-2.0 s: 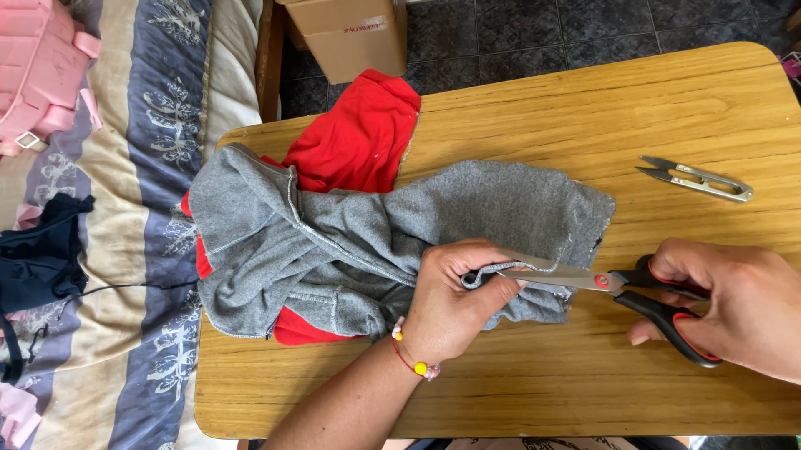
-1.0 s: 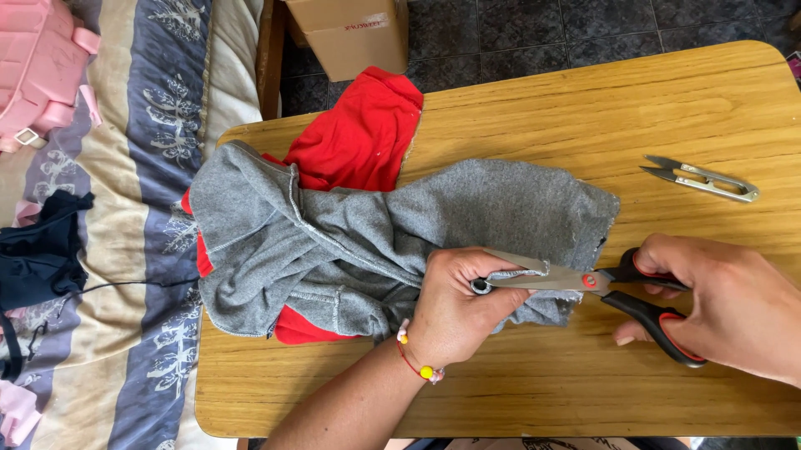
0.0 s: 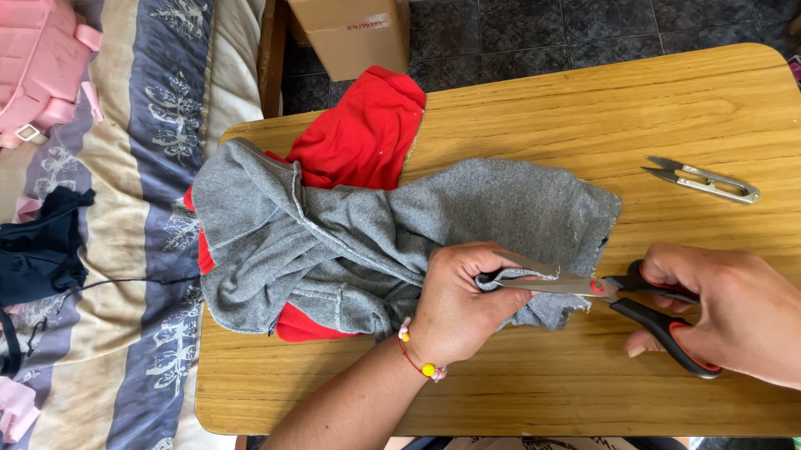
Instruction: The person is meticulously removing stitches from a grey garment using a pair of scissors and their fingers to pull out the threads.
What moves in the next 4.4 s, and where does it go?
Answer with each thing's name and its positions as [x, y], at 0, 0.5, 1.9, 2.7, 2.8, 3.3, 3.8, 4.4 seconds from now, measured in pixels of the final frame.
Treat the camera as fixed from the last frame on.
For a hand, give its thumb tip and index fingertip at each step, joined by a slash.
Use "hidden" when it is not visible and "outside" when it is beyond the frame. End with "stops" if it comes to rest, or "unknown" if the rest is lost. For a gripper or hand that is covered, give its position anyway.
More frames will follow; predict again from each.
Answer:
black and red handled scissors: [605, 288] [603, 288] [613, 284] [607, 284] [605, 283] [655, 273] [674, 270] [673, 271]
left hand: [528, 290]/[540, 273] [541, 293]/[548, 280] [536, 291]/[540, 275] [539, 295]/[541, 280] [542, 295]/[542, 279] [488, 260]/[508, 256] [505, 286]/[503, 281] [503, 298]/[493, 292]
right hand: [627, 352]/[664, 301] [623, 346]/[650, 287] [631, 334]/[665, 286] [625, 333]/[663, 281] [624, 330]/[657, 279] [663, 327]/[725, 293] [679, 322]/[755, 290] [678, 321]/[757, 293]

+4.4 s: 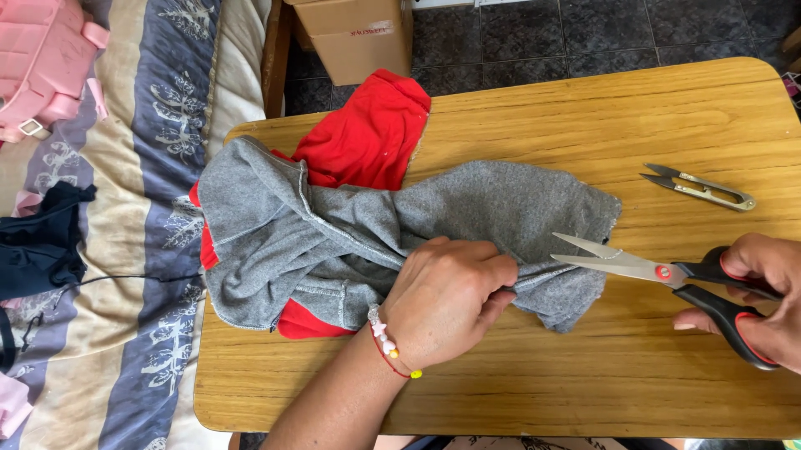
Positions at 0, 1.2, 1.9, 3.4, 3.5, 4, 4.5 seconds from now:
black and red handled scissors: [671, 274] [659, 280] [642, 287] [619, 286] [618, 286] [615, 284] [606, 284]
left hand: [506, 296]/[497, 290] [509, 261]/[478, 262] [535, 282]/[521, 273] [536, 287]/[537, 275] [534, 290]/[537, 272] [527, 286]/[532, 271] [536, 290]/[535, 277]
right hand: [676, 323]/[753, 296] [667, 330]/[728, 297] [651, 333]/[706, 300] [631, 331]/[675, 301] [630, 336]/[671, 293] [628, 332]/[669, 296] [622, 335]/[660, 287]

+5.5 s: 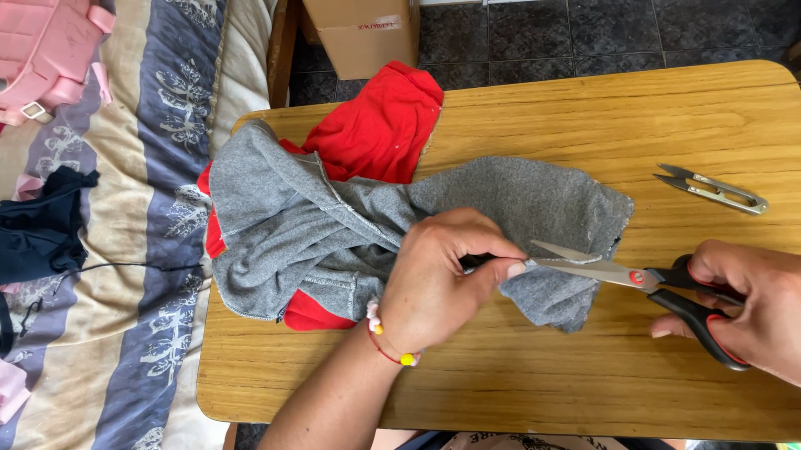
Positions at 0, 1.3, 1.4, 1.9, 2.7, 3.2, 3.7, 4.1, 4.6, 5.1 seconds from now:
black and red handled scissors: [645, 279] [633, 286] [630, 288] [624, 289] [626, 289] [616, 289] [644, 290] [670, 279] [675, 278] [665, 284]
grey garment: [396, 233] [418, 239] [417, 240] [417, 240] [417, 239] [418, 240] [391, 237] [378, 230] [365, 232] [389, 235]
left hand: [524, 262]/[527, 262] [549, 280]/[551, 272] [553, 288]/[552, 278] [548, 293]/[555, 274] [549, 284]/[555, 265] [551, 298]/[562, 282] [527, 277]/[531, 271] [493, 292]/[489, 266] [473, 260]/[474, 260] [515, 260]/[488, 247]
right hand: [651, 333]/[709, 301] [638, 332]/[693, 297] [636, 334]/[689, 298] [633, 347]/[673, 291] [633, 343]/[691, 310] [627, 346]/[663, 291] [651, 348]/[711, 308] [670, 340]/[732, 306] [674, 336]/[741, 306] [667, 341]/[729, 307]

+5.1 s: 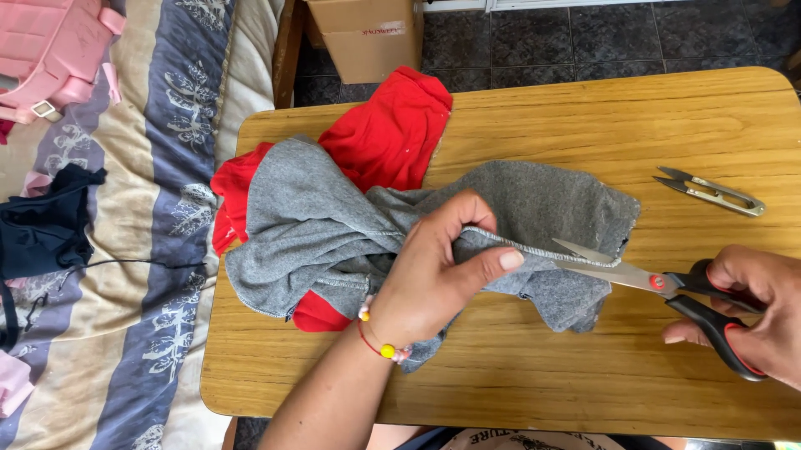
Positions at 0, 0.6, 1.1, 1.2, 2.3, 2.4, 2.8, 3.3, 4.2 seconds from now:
black and red handled scissors: [665, 284] [650, 288] [632, 291] [631, 291] [626, 287] [617, 286] stops
grey garment: [396, 230] [412, 235] [422, 236] stops
left hand: [518, 255]/[492, 243] [531, 253]/[536, 260] [555, 288]/[550, 270] [550, 288]/[550, 268] [545, 283]/[548, 270] [548, 287]/[551, 275] [547, 287]/[550, 277] [553, 291]/[561, 268] [544, 293]/[552, 274]
right hand: [667, 340]/[728, 306] [654, 343]/[707, 305] [638, 341]/[693, 303] [638, 340]/[690, 304] [632, 342]/[679, 304] [629, 347]/[667, 285] [627, 344]/[673, 293] [624, 349]/[659, 282] [626, 351]/[665, 295]

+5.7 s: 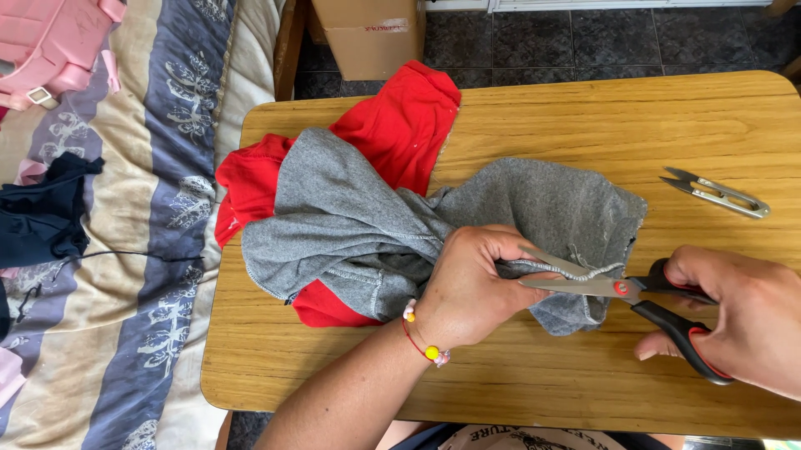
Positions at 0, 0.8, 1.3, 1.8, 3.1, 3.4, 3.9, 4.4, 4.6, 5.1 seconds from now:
black and red handled scissors: [627, 289] [618, 286] [648, 283] [666, 280] [645, 286] [638, 291] [624, 290] [619, 287] [623, 287] [637, 292]
grey garment: [429, 233] [430, 233] [376, 226] [489, 230] [434, 232] stops
left hand: [555, 285]/[559, 275] [553, 291]/[561, 276] [499, 251]/[515, 242] [473, 237]/[462, 242] [553, 281]/[546, 266] [564, 287]/[561, 274] [562, 291]/[566, 275] [567, 286]/[567, 282] [559, 291]/[569, 277] [553, 284]/[563, 270]
right hand: [635, 354]/[673, 293] [626, 350]/[668, 287] [649, 346]/[712, 309] [662, 341]/[725, 310] [646, 347]/[704, 308] [638, 348]/[689, 311] [634, 365]/[662, 288] [630, 366]/[656, 296] [630, 354]/[673, 305] [639, 352]/[695, 319]

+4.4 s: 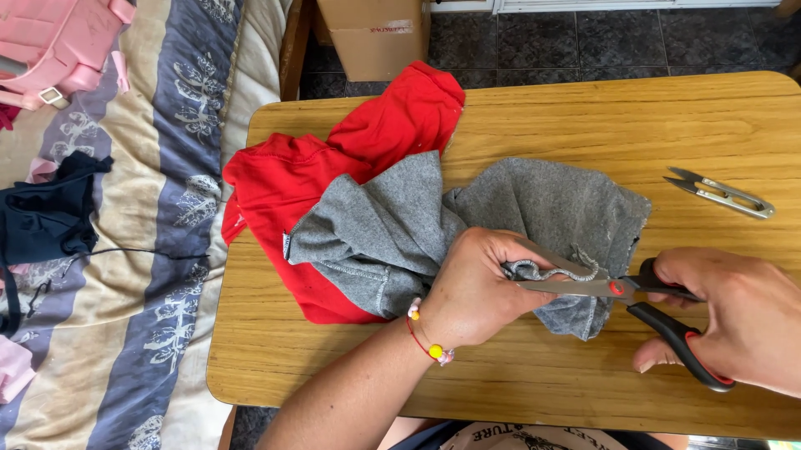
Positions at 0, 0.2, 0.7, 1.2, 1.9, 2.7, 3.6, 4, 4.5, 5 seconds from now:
black and red handled scissors: [622, 288] [626, 288] [639, 292] [631, 288] [622, 285] [626, 284] [636, 280] [661, 276] [656, 277] [642, 281]
grey garment: [446, 231] [445, 230] [440, 230] [445, 229] [443, 230] [443, 231] [436, 226] [502, 226] [483, 201] [440, 217]
left hand: [569, 285]/[569, 281] [561, 290]/[571, 276] [555, 283]/[565, 269] [559, 285]/[571, 270] [550, 287]/[568, 271] [563, 284]/[572, 272] [558, 274]/[564, 264] [494, 246]/[486, 247] [537, 265]/[531, 267] [540, 250]/[545, 256]
right hand: [632, 366]/[659, 297] [632, 355]/[676, 305] [641, 352]/[698, 320] [633, 349]/[683, 309] [628, 349]/[668, 304] [628, 341]/[681, 313] [634, 331]/[683, 311] [655, 338]/[715, 315] [652, 337]/[705, 315] [641, 335]/[697, 315]

